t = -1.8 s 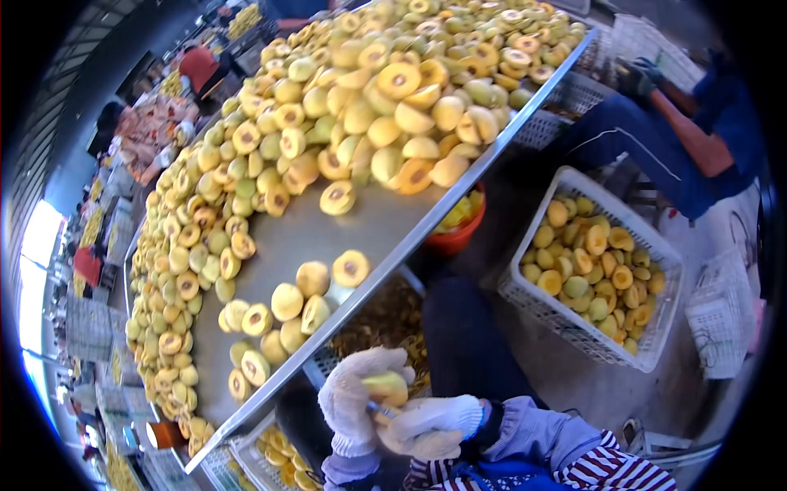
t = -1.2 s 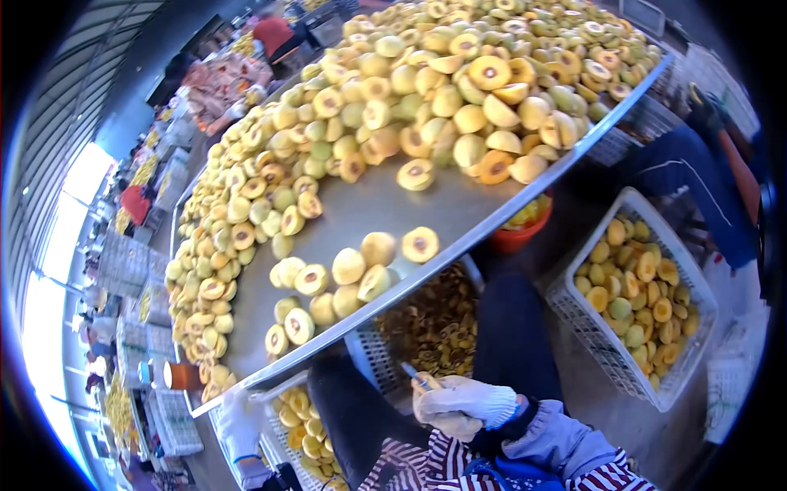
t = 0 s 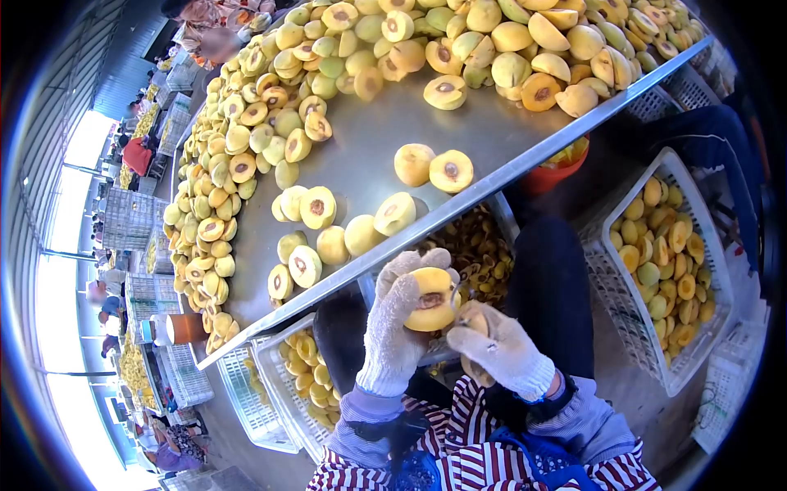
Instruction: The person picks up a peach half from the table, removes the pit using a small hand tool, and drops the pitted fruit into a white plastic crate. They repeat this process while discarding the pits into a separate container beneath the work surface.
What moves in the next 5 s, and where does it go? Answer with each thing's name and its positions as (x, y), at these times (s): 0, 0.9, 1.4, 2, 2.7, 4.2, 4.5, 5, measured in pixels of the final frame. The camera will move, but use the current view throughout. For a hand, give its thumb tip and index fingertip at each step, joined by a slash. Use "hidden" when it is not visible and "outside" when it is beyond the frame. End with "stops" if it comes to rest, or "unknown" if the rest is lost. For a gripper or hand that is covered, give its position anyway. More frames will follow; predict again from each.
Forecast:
pitting tool with wooden handle: (469, 314) (484, 300) (455, 341) (450, 331) (463, 353) (456, 322) (457, 327) (493, 296)
yellow peach half: (430, 298) (443, 304) (430, 301) (432, 316) (471, 332) hidden hidden hidden
yellow peach half: (395, 214) (395, 214) (395, 214) (395, 214) (395, 214) (434, 292) (444, 304) (441, 310)
left hand: (404, 280)/(419, 257) (443, 300)/(439, 272) (425, 290)/(409, 260) (397, 316)/(414, 274) (435, 316)/(483, 282) (408, 267)/(428, 251) (412, 299)/(444, 262) (447, 301)/(437, 261)
right hand: (449, 334)/(450, 328) (459, 318)/(472, 296) (429, 368)/(431, 350) (432, 356)/(433, 343) (470, 361)/(468, 395) (435, 344)/(442, 344) (436, 347)/(447, 357) (471, 314)/(464, 310)

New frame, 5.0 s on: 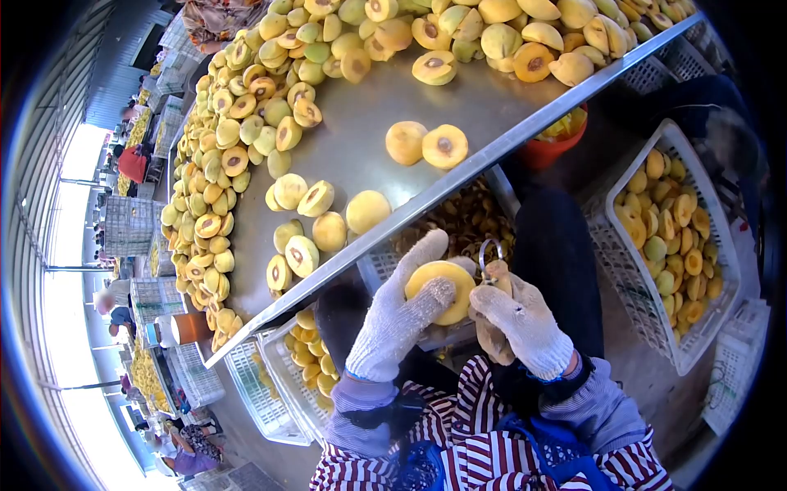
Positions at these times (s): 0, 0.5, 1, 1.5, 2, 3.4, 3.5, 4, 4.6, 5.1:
pitting tool with wooden handle: (494, 274) (494, 280) (502, 279) (487, 296) (461, 305) (483, 306) (481, 303) (482, 299) (481, 307) (413, 364)
yellow peach half: (440, 291) (443, 290) (458, 283) (459, 285) (438, 286) hidden hidden hidden (421, 331) (360, 364)
left hand: (446, 281)/(434, 239) (451, 289)/(436, 262) (463, 285)/(453, 254) (475, 288)/(449, 251) (391, 276)/(420, 241) (473, 268)/(479, 240) (468, 276)/(471, 243) (467, 262)/(470, 235) (438, 350)/(418, 273) (316, 354)/(360, 300)
right hand: (471, 295)/(465, 290) (462, 299)/(478, 275) (466, 298)/(482, 274) (453, 319)/(466, 285) (442, 329)/(448, 299) (462, 326)/(470, 352) (457, 325)/(471, 352) (464, 326)/(469, 346) (454, 327)/(459, 312) (391, 393)/(406, 349)

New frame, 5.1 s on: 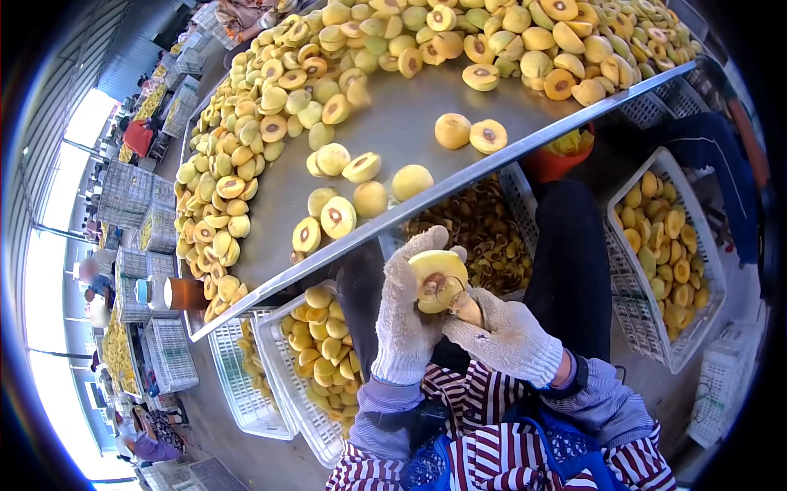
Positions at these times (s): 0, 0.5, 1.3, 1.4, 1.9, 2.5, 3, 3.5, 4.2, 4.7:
pitting tool with wooden handle: (465, 306) (440, 317) (402, 357) (420, 355) (491, 321) (511, 283) (513, 277) (509, 286) (511, 290) (512, 292)
yellow peach half: (438, 280) (412, 297) (364, 330) (370, 344) (467, 299) (490, 250) hidden hidden hidden (508, 251)
left hand: (396, 267)/(427, 234) (384, 313)/(396, 261) (397, 329)/(389, 300) (406, 333)/(389, 304) (494, 288)/(497, 263) (519, 258)/(509, 230) (514, 249)/(517, 212) (515, 246)/(510, 227) (522, 256)/(529, 229) (531, 248)/(534, 229)
right hand: (446, 331)/(454, 295) (421, 345)/(425, 328) (380, 382)/(402, 398) (399, 381)/(420, 398) (474, 339)/(509, 366) (499, 297)/(530, 324) (497, 288)/(525, 317) (498, 300)/(520, 328) (502, 300)/(527, 323) (539, 311)/(552, 318)

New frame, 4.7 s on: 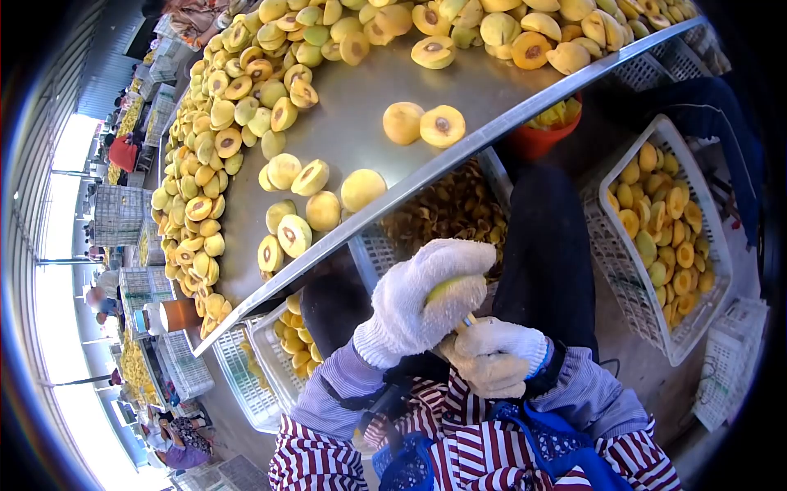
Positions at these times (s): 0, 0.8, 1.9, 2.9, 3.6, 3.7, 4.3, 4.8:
pitting tool with wooden handle: (466, 323) (454, 325) (425, 331) (439, 267) (456, 277) (457, 276) (451, 269) (463, 288)
yellow peach half: (363, 190) (363, 190) (363, 190) (402, 238) (428, 244) (431, 245) (428, 248) (447, 254)
left hand: (475, 289)/(484, 259) (416, 265)/(452, 244) (416, 284)/(417, 235) (347, 212)/(397, 189) (424, 275)/(406, 209) (430, 277)/(414, 209) (391, 242)/(410, 194) (476, 254)/(469, 215)
right hand: (496, 346)/(513, 351) (459, 352)/(464, 367) (405, 358)/(411, 346) (414, 293)/(428, 279) (430, 300)/(438, 315) (431, 300)/(444, 319) (427, 292)/(442, 316) (466, 304)/(474, 345)

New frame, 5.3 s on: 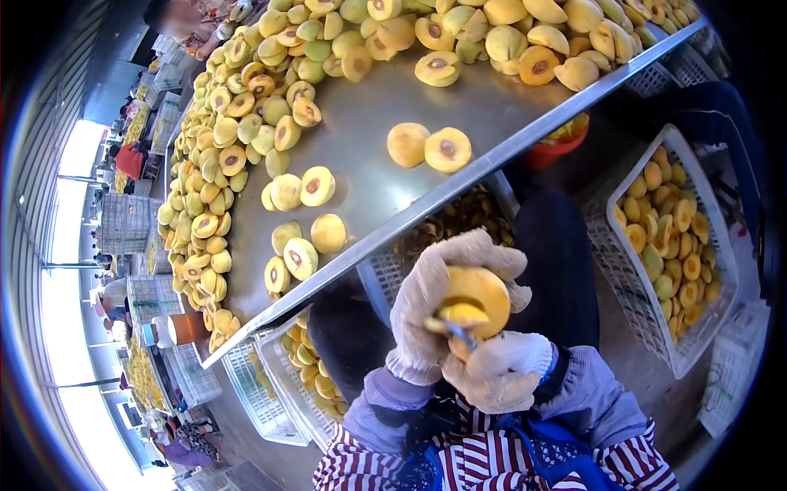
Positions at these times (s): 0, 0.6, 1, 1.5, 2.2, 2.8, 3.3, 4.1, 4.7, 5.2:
pitting tool with wooden handle: (462, 341) (436, 334) (428, 327) (428, 324) (439, 318) (435, 322) (451, 307) (439, 325) (459, 348) (465, 340)
yellow peach half: (473, 303) (289, 346) hidden hidden hidden hidden hidden hidden hidden hidden
yellow peach half: (317, 185) (317, 185) (320, 183) (414, 258) (382, 301) (405, 296) (417, 298) (418, 304) (444, 318) (474, 294)
left hand: (424, 271)/(479, 242) (288, 346)/(274, 334) (311, 186)/(286, 164) (416, 269)/(383, 225) (352, 317)/(393, 276) (351, 302)/(375, 265) (408, 307)/(395, 262) (381, 319)/(394, 269) (447, 349)/(459, 290) (441, 315)/(469, 267)
right hand: (470, 341)/(486, 367) (422, 359)/(444, 372) (413, 351)/(424, 353) (411, 349)/(421, 337) (419, 337)/(432, 332) (416, 348)/(434, 326) (430, 331)/(439, 314) (421, 346)/(440, 329) (464, 370)/(467, 391) (470, 349)/(484, 379)

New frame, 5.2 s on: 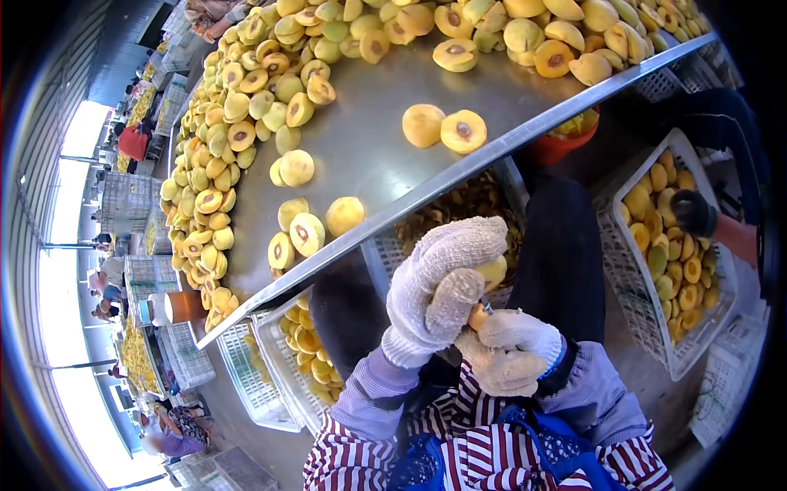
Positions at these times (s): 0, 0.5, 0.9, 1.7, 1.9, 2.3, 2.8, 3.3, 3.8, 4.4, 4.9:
pitting tool with wooden handle: (481, 314) (490, 311) (455, 300) (434, 305) (432, 305) (427, 302) (436, 308) (442, 311) (447, 306) (477, 277) (457, 305)
yellow peach half: (487, 273) (439, 254) (383, 265) hidden hidden hidden hidden hidden hidden hidden hidden
yellow peach half: (295, 167) (295, 167) (295, 167) (295, 167) (295, 167) (326, 169) (315, 168) (376, 263) (422, 287) (451, 303) (408, 289)
left hand: (465, 278)/(487, 239) (381, 222)/(436, 204) (315, 257)/(359, 219) (264, 322)/(247, 309) (270, 238)/(255, 220) (336, 187)/(315, 160) (325, 178)/(299, 157) (380, 266)/(365, 230) (374, 286)/(409, 247) (457, 309)/(441, 265) (401, 297)/(402, 251)
right hand: (485, 324)/(499, 355) (492, 335)/(492, 360) (444, 326)/(458, 338) (427, 335)/(440, 337) (422, 331)/(437, 336) (420, 321)/(432, 329) (437, 336)/(442, 338) (427, 333)/(434, 314) (426, 330)/(441, 310) (449, 302)/(451, 287) (435, 329)/(445, 312)

